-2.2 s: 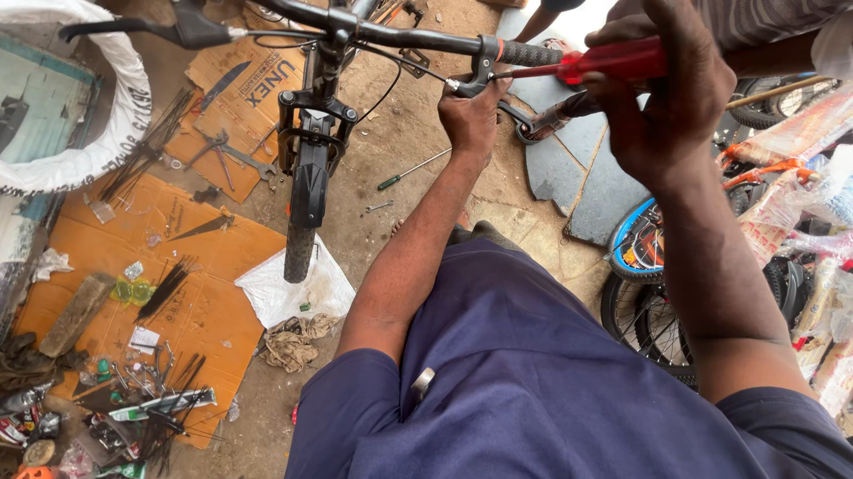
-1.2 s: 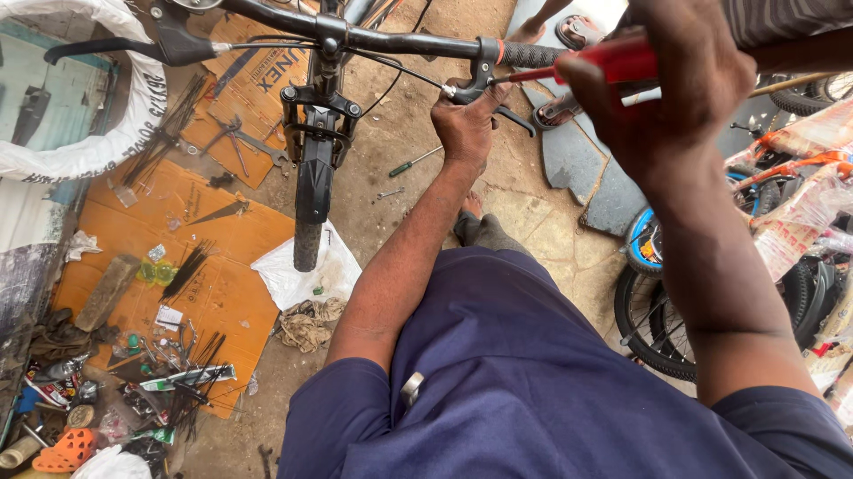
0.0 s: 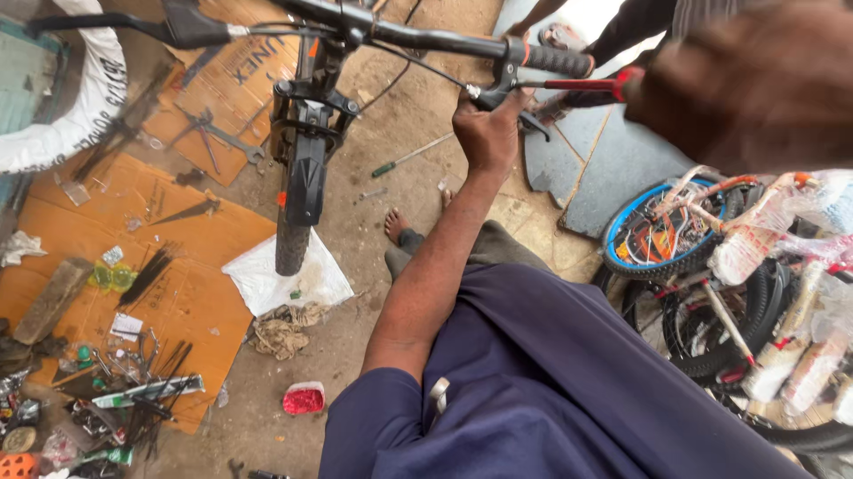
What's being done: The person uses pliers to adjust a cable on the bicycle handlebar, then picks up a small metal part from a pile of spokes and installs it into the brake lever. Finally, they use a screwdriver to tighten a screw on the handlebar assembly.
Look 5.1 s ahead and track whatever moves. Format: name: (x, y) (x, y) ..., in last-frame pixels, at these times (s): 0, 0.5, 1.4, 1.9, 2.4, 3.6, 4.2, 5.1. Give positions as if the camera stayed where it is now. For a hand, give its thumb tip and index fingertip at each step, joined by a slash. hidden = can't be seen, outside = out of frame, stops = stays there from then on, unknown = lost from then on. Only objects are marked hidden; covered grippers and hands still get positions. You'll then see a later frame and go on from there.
red-handled screwdriver: (613, 85) (620, 100) (634, 93) (619, 94) (620, 94) (627, 83) (628, 83) (627, 102)
left hand: (525, 85)/(504, 89) (525, 95)/(504, 101) (528, 103)/(506, 112) (530, 94)/(510, 101) (526, 95)/(505, 100) (530, 95)/(529, 108) (531, 97)/(528, 118) (536, 92)/(533, 106)
right hand: (668, 115)/(647, 85) (655, 119)/(659, 83) (663, 107)/(649, 84) (631, 113)/(614, 98) (662, 120)/(632, 89) (669, 96)/(660, 69) (646, 129)/(627, 104) (666, 120)/(689, 109)

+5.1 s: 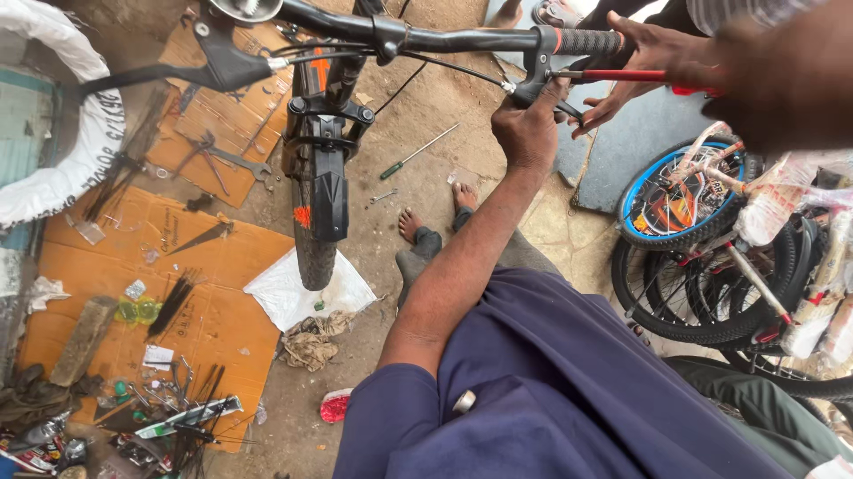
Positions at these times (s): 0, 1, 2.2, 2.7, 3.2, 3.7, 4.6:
red-handled screwdriver: (660, 76) (668, 73) outside outside outside outside outside
black and orange bicycle: (341, 80) (337, 79) (347, 91) (351, 75) (277, 51) (253, 29) outside
left hand: (560, 76)/(557, 91) (564, 76)/(562, 86) (552, 78)/(561, 41) (476, 52)/(496, 2) outside outside outside
right hand: (705, 90)/(727, 76) (716, 110)/(680, 59) (605, 12)/outside outside outside outside outside

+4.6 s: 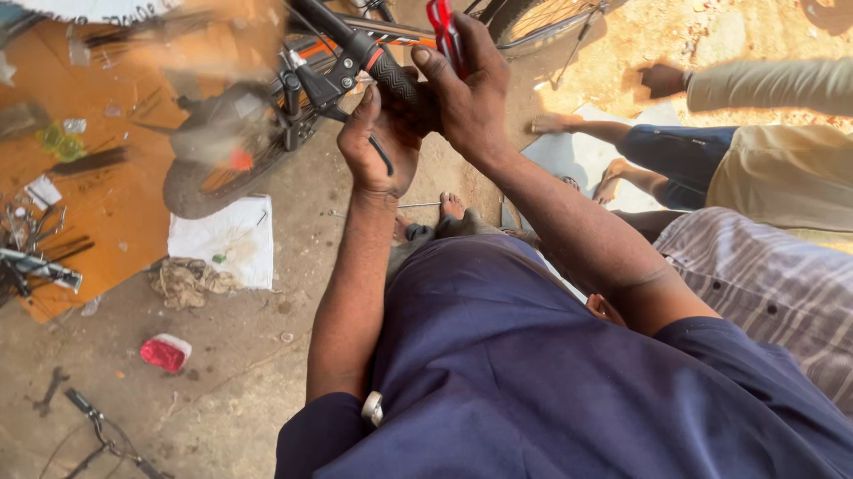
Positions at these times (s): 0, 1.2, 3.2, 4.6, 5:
red-handled screwdriver: (440, 16) hidden (254, 82) outside (37, 450)
black and orange bicycle: (333, 51) outside (81, 294) (27, 389) (87, 319)
left hand: (364, 87)/(414, 71) (508, 66)/(500, 74) outside outside outside

